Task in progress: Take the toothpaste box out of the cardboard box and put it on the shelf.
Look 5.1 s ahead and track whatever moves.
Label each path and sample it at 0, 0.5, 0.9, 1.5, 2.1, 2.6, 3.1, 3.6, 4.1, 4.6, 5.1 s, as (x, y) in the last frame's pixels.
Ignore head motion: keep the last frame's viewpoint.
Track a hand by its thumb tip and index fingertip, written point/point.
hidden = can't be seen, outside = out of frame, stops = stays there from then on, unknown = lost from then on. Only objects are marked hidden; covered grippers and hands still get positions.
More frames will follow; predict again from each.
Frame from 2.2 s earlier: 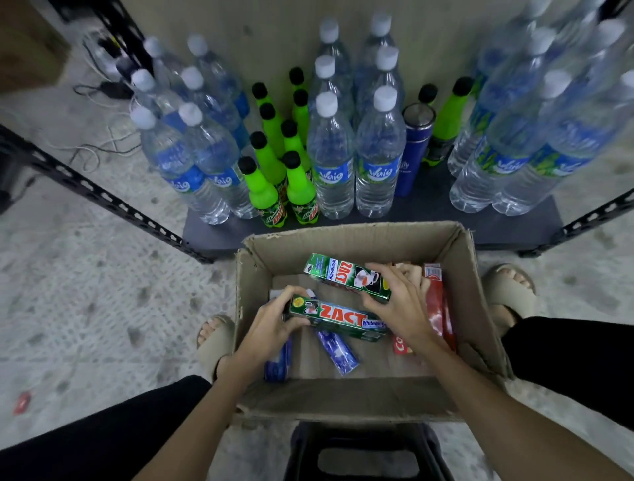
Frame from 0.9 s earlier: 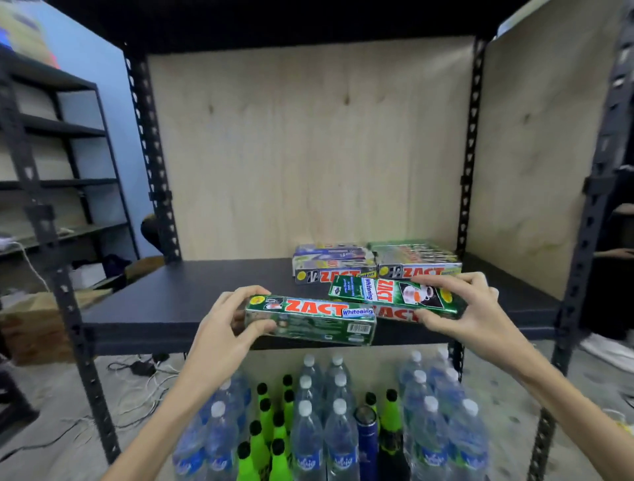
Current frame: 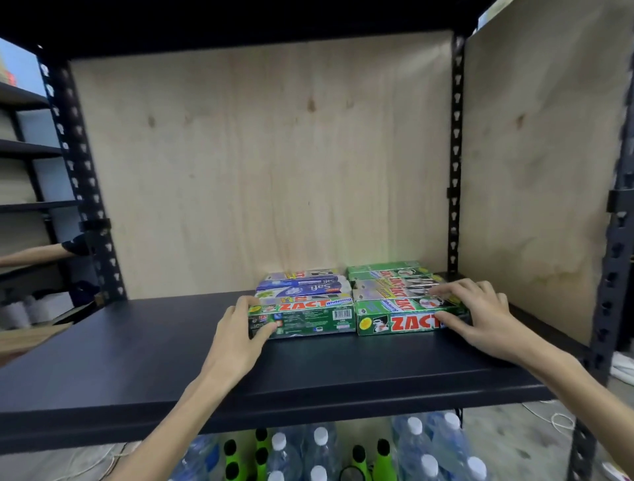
left hand: (274, 323)/(260, 304) (280, 338)/(267, 302) (282, 338)/(261, 295) outside outside outside outside outside outside outside outside
right hand: (436, 311)/(431, 290) (420, 321)/(422, 284) (418, 323)/(427, 283) outside/(334, 447) outside outside outside outside outside outside outside

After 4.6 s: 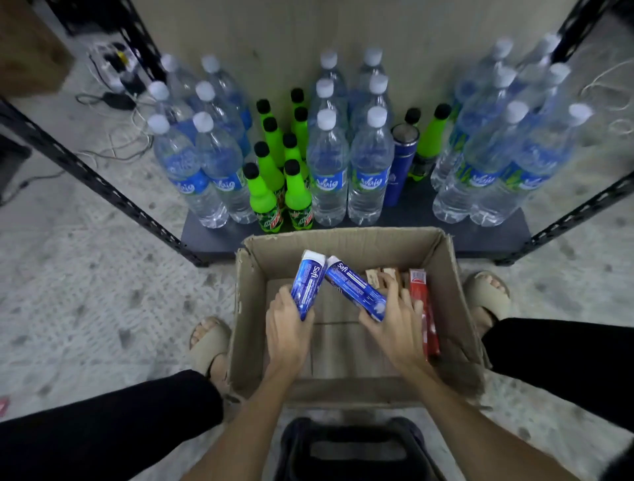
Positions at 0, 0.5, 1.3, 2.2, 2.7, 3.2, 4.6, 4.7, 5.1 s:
blue Safi toothpaste box: (307, 286) (316, 219) hidden outside outside outside stops
blue Safi toothpaste box: (357, 289) (428, 238) hidden outside outside outside stops
left hand: (310, 312)/(294, 295) (321, 242)/(294, 208) unknown
right hand: (362, 311)/(382, 279) (413, 260)/(438, 219) unknown

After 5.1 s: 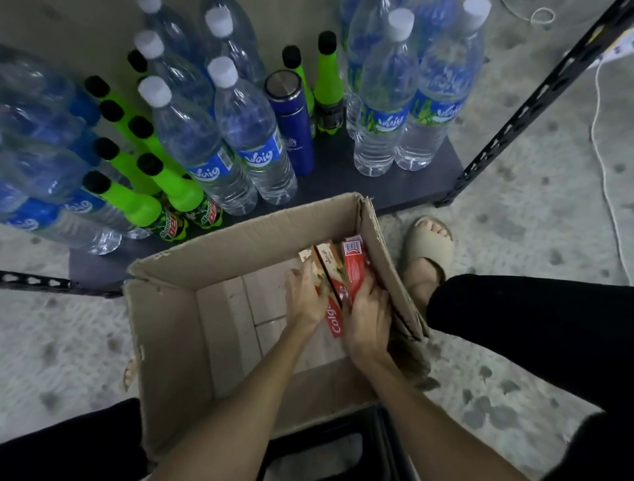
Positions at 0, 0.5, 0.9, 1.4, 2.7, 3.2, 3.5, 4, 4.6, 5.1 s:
red and cream Colgate toothpaste box: (325, 296) (325, 296) (317, 305) (298, 337) hidden hidden hidden hidden hidden hidden
red and cream Colgate toothpaste box: (335, 278) (335, 278) (331, 300) (303, 316) hidden hidden hidden hidden hidden hidden
red and cream Colgate toothpaste box: (355, 273) (354, 276) (351, 278) (340, 277) outside hidden hidden hidden hidden hidden
left hand: (323, 284)/(314, 259) (320, 274)/(336, 249) (309, 278)/(327, 256) (284, 328)/(285, 294) unknown
right hand: (346, 302)/(369, 275) (345, 300)/(372, 271) (341, 303)/(367, 269) (337, 306)/(350, 268) unknown

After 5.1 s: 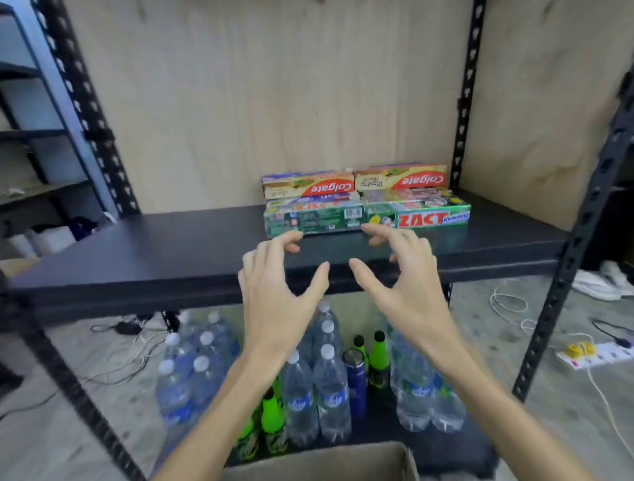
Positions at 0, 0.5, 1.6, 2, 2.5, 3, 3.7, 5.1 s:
red and cream Colgate toothpaste box: hidden outside outside outside outside outside (289, 326) (307, 174)
red and cream Colgate toothpaste box: outside outside outside outside outside (372, 420) (394, 265) (418, 201)
left hand: (324, 265)/(305, 236) outside outside outside outside outside/(281, 461) (289, 332)/(270, 283) (287, 186)/(279, 174)
right hand: (356, 263)/(365, 228) outside outside outside outside (386, 467)/(383, 427) (424, 285)/(417, 255) (403, 173)/(403, 158)

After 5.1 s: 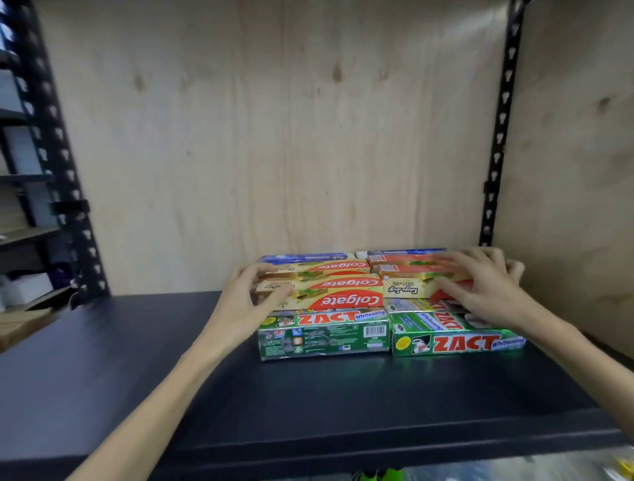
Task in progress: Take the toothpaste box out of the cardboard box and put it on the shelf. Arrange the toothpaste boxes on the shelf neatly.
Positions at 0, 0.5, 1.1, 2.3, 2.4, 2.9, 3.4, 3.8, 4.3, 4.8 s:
red and cream Colgate toothpaste box: (320, 295) (316, 296) (247, 294) (123, 326) (122, 325) (142, 321) (147, 299) (154, 291) stops
left hand: (290, 288)/(280, 269) (272, 297)/(271, 275) (188, 296)/(190, 274) (120, 314)/(123, 314) (132, 341)/(122, 313) (117, 349)/(110, 313) (99, 309)/(99, 298) (115, 303)/(110, 288) (122, 300)/(103, 284) (121, 306)/(97, 293)
right hand: (434, 276)/(432, 255) (360, 288)/(361, 260) (284, 293)/(288, 267) (159, 323)/(146, 336) (169, 339)/(141, 336) (165, 329)/(194, 291) (170, 299)/(198, 289) (183, 301)/(202, 280) (180, 299)/(201, 280) (170, 299)/(206, 270)

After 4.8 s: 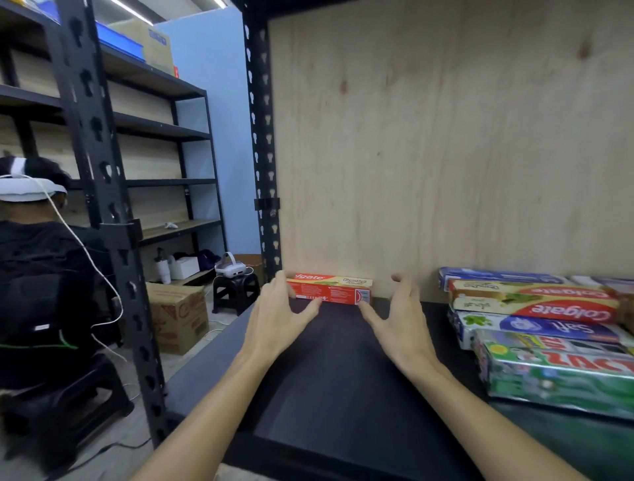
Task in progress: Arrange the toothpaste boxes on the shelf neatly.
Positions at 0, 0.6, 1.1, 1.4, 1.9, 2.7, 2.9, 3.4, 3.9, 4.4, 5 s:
red and cream Colgate toothpaste box: (533, 300) (533, 300) (533, 300) (519, 299) (503, 302) (349, 327) (339, 337) (339, 338) (340, 341) (325, 350) (334, 341)
left hand: (319, 300)/(296, 284) (428, 345)/(399, 314) (471, 304)/(456, 285) (486, 300)/(473, 266) (465, 302)/(458, 285) (298, 336)/(295, 306) (287, 345)/(281, 312) (288, 344)/(276, 308) (290, 346)/(278, 327) (338, 379)/(315, 335) (314, 390)/(307, 346)
right hand: (362, 301)/(393, 275) (484, 342)/(516, 300) (586, 306)/(601, 283) (578, 300)/(582, 273) (560, 299)/(551, 274) (398, 330)/(413, 306) (386, 342)/(401, 318) (384, 348)/(403, 322) (377, 370)/(400, 343) (353, 386)/(346, 371) (360, 358)/(394, 302)

